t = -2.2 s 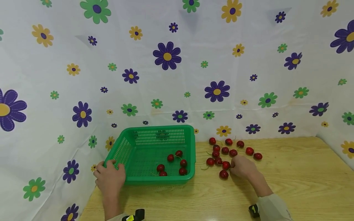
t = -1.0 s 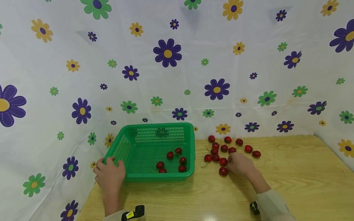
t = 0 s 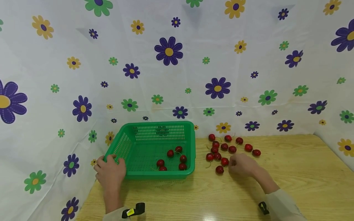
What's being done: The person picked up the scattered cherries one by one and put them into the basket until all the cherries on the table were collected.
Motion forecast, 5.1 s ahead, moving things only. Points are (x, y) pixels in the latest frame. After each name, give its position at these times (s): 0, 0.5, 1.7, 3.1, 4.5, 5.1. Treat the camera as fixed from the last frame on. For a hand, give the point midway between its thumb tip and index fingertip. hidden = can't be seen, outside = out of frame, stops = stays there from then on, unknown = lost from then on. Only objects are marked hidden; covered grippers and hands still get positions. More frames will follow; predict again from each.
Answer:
red cherry: (220, 169) (231, 164) (178, 139) (152, 168) (146, 166) (146, 166)
right hand: (222, 165) (221, 155) (171, 129) (150, 157) (163, 146) (191, 145)

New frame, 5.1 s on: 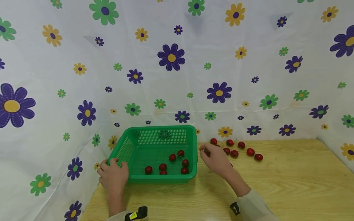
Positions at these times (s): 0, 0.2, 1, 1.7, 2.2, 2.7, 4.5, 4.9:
red cherry: (219, 161) (219, 161) (219, 161) (219, 161) (219, 161) (219, 161) (225, 158) (226, 151)
right hand: (193, 149) (201, 151) (213, 154) (217, 156) (220, 157) (226, 157) (221, 152) (215, 142)

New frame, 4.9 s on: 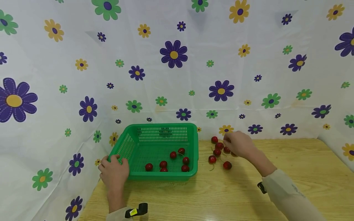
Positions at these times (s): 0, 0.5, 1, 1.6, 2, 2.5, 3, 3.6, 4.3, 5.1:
red cherry: (227, 150) (191, 136) (158, 156) (151, 164) (154, 165) (153, 171) stops
right hand: (216, 141) (190, 132) (160, 150) (152, 158) (152, 159) (153, 160) (158, 158) (173, 149) (208, 150) (218, 153)

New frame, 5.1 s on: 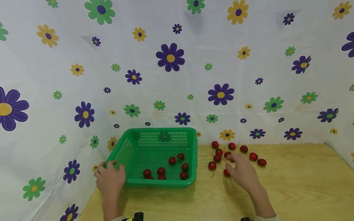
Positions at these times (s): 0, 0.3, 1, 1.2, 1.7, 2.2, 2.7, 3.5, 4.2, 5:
red cherry: (227, 173) (227, 173) hidden hidden hidden hidden hidden (177, 178) (172, 179) (172, 179)
right hand: (218, 159) (220, 162) (209, 168) (210, 170) (210, 167) (202, 155) (177, 162) (170, 172) (170, 174) (188, 162)

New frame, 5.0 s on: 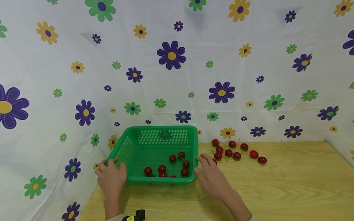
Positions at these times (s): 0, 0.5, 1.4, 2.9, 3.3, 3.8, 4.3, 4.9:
right hand: (189, 160) (194, 175) (199, 184) (198, 177) (203, 176) (206, 174) (210, 178) (212, 170)

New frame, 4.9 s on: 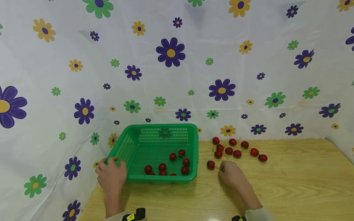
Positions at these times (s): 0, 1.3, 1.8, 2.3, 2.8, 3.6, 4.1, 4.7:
red cherry: (211, 165) (214, 177) (218, 184) (218, 184) (218, 184) (218, 184) hidden hidden
right hand: (213, 169) (218, 170) (216, 170) (215, 172) (214, 173) (203, 182) (205, 183) (204, 179)

